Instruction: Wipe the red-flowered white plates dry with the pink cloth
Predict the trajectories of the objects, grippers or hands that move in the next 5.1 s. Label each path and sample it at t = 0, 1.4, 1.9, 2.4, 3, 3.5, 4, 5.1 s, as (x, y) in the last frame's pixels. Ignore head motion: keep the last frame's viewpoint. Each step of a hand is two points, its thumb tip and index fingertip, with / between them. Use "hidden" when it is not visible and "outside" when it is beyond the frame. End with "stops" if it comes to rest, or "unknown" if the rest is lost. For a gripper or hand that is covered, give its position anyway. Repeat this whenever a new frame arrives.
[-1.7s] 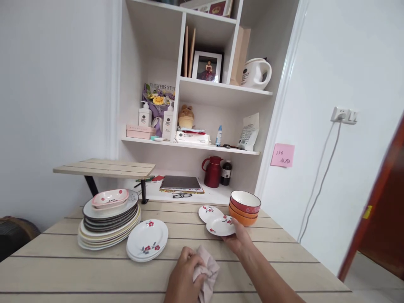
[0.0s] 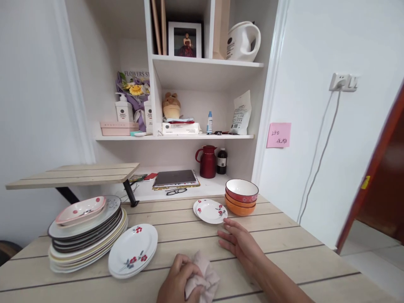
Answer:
pink cloth: (203, 278) hidden hidden hidden (210, 288) outside hidden (195, 278)
small white plate with red flowers: (133, 248) (133, 248) (133, 248) (133, 248) (133, 248) (134, 251) (150, 236) (213, 237)
right hand: (224, 224)/(225, 220) (226, 224)/(226, 218) (226, 225)/(224, 218) (222, 231)/(220, 226) (173, 232)/(173, 240) (152, 241)/(156, 242) (163, 229)/(165, 225) (217, 234)/(211, 227)

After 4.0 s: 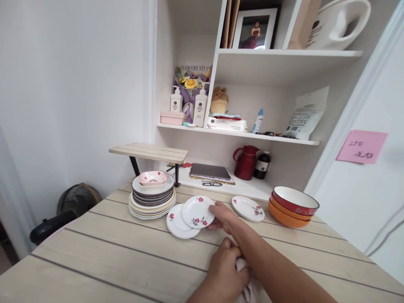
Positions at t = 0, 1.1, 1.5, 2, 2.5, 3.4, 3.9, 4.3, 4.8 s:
pink cloth: hidden (243, 259) (243, 250) (221, 229) (241, 241) (260, 251) (251, 243) (259, 249) (248, 245)
small white plate with red flowers: (198, 211) (267, 230) (273, 228) (262, 238) (259, 242) (257, 249) (252, 255) (253, 252) (258, 242)
right hand: (208, 210)/(208, 207) (268, 230)/(258, 222) (272, 229)/(265, 223) (264, 238)/(257, 231) (263, 247)/(253, 230) (269, 233)/(245, 233) (263, 236)/(240, 234) (266, 234)/(242, 235) (272, 231)/(244, 230)

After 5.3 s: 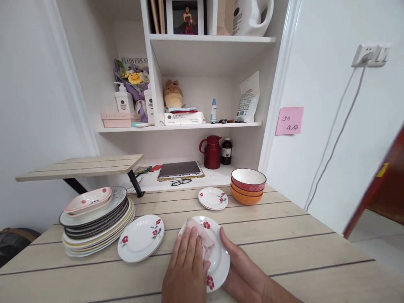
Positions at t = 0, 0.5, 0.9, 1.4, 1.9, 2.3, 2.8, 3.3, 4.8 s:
pink cloth: (201, 239) (208, 243) (210, 246) (212, 243) (211, 244) (222, 249) (201, 244) (215, 253) (215, 259)
small white plate with red flowers: (203, 253) (201, 259) (212, 240) (205, 251) (217, 235) (208, 252) (215, 237) (205, 251) (209, 246)
left hand: (201, 259)/(202, 238) (211, 265)/(214, 245) (212, 268)/(211, 247) (227, 285)/(219, 242) (214, 267)/(218, 246) (231, 297)/(226, 252) (210, 265)/(206, 245) (227, 283)/(225, 251) (208, 281)/(225, 262)
right hand: (219, 227)/(195, 234) (217, 231)/(196, 237) (227, 220)/(203, 224) (222, 226)/(197, 236) (236, 213)/(209, 219) (226, 224)/(199, 235) (230, 218)/(206, 221) (223, 226)/(199, 237) (224, 222)/(201, 234)

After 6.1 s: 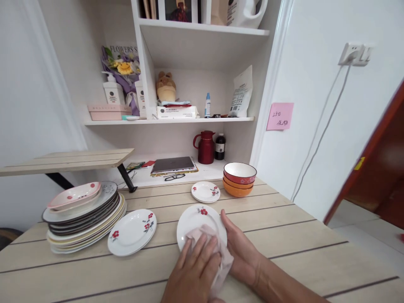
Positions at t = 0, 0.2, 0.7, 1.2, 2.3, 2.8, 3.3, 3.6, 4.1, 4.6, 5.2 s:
pink cloth: (213, 252) (206, 248) (198, 241) (202, 246) (206, 248) (208, 249) (186, 237) (200, 242) (191, 239) (206, 253) (207, 261)
small white plate with red flowers: (201, 236) (204, 234) (198, 246) (192, 251) (190, 254) (204, 228) (192, 250) (200, 236) (196, 240) (191, 248) (188, 253)
left hand: outside/(223, 253) (216, 288)/(212, 244) (213, 277)/(202, 232) (223, 296)/(211, 237) (226, 291)/(217, 238) (227, 295)/(212, 240) (196, 257)/(187, 224) (217, 281)/(205, 235) (211, 266)/(196, 229) (232, 299)/(226, 255) (219, 276)/(222, 244)
right hand: (219, 210)/(192, 227) (221, 209)/(196, 220) (213, 219)/(188, 228) (214, 219)/(184, 235) (212, 222)/(187, 236) (220, 210)/(196, 219) (208, 223)/(187, 227) (215, 217)/(192, 223) (211, 217)/(189, 224) (209, 223)/(188, 245) (211, 219)/(187, 241)

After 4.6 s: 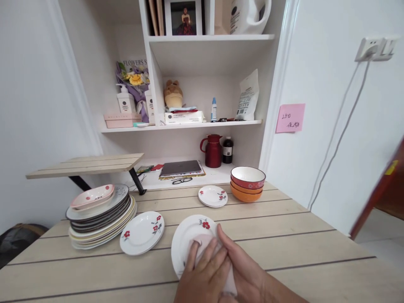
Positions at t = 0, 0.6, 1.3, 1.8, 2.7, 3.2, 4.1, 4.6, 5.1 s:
pink cloth: (213, 258) (214, 265) (208, 254) (204, 260) (206, 255) (211, 245) (199, 245) (211, 258) (206, 254)
small white plate with red flowers: (198, 251) (195, 256) (200, 250) (192, 272) (199, 258) (202, 246) (195, 263) (200, 251) (200, 252)
left hand: outside/(234, 261) (226, 282)/(229, 249) (223, 286)/(218, 254) (206, 262)/(213, 250) (212, 265)/(216, 246) (202, 259)/(213, 246) (190, 251)/(199, 240) (199, 260)/(207, 251) (193, 257)/(202, 248)
right hand: (216, 227)/(196, 248) (218, 224)/(194, 244) (223, 221)/(196, 237) (211, 234)/(184, 260) (213, 234)/(194, 241) (220, 224)/(196, 229) (212, 232)/(190, 241) (217, 228)/(196, 237) (218, 227)/(194, 237)

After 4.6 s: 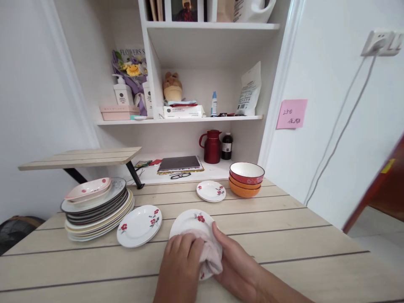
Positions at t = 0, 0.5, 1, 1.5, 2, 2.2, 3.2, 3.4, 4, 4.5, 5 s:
pink cloth: (207, 251) (202, 247) (191, 241) (190, 235) (210, 257) (205, 249) (198, 249) (200, 250) (191, 254) (204, 229) (191, 266)
small white plate with red flowers: (196, 244) (196, 244) (195, 243) (191, 255) (196, 244) (192, 256) (203, 246) (205, 247) (196, 241) (204, 253) (190, 239)
left hand: (195, 253)/(203, 244) (189, 250)/(198, 241) (182, 246)/(188, 236) (180, 241)/(185, 227) (198, 256)/(206, 249) (193, 249)/(202, 239) (180, 227)/(203, 223) (182, 227)/(207, 227) (183, 229)/(202, 226) (187, 230)/(202, 222) (177, 226)/(200, 225)
right hand: (213, 222)/(192, 230) (214, 220)/(190, 231) (212, 221)/(191, 227) (208, 226)/(187, 233) (212, 222)/(193, 233) (207, 228)/(189, 239) (212, 219)/(197, 223) (211, 220)/(203, 220) (203, 277)/(187, 234) (217, 235)/(200, 221) (205, 267)/(184, 261)

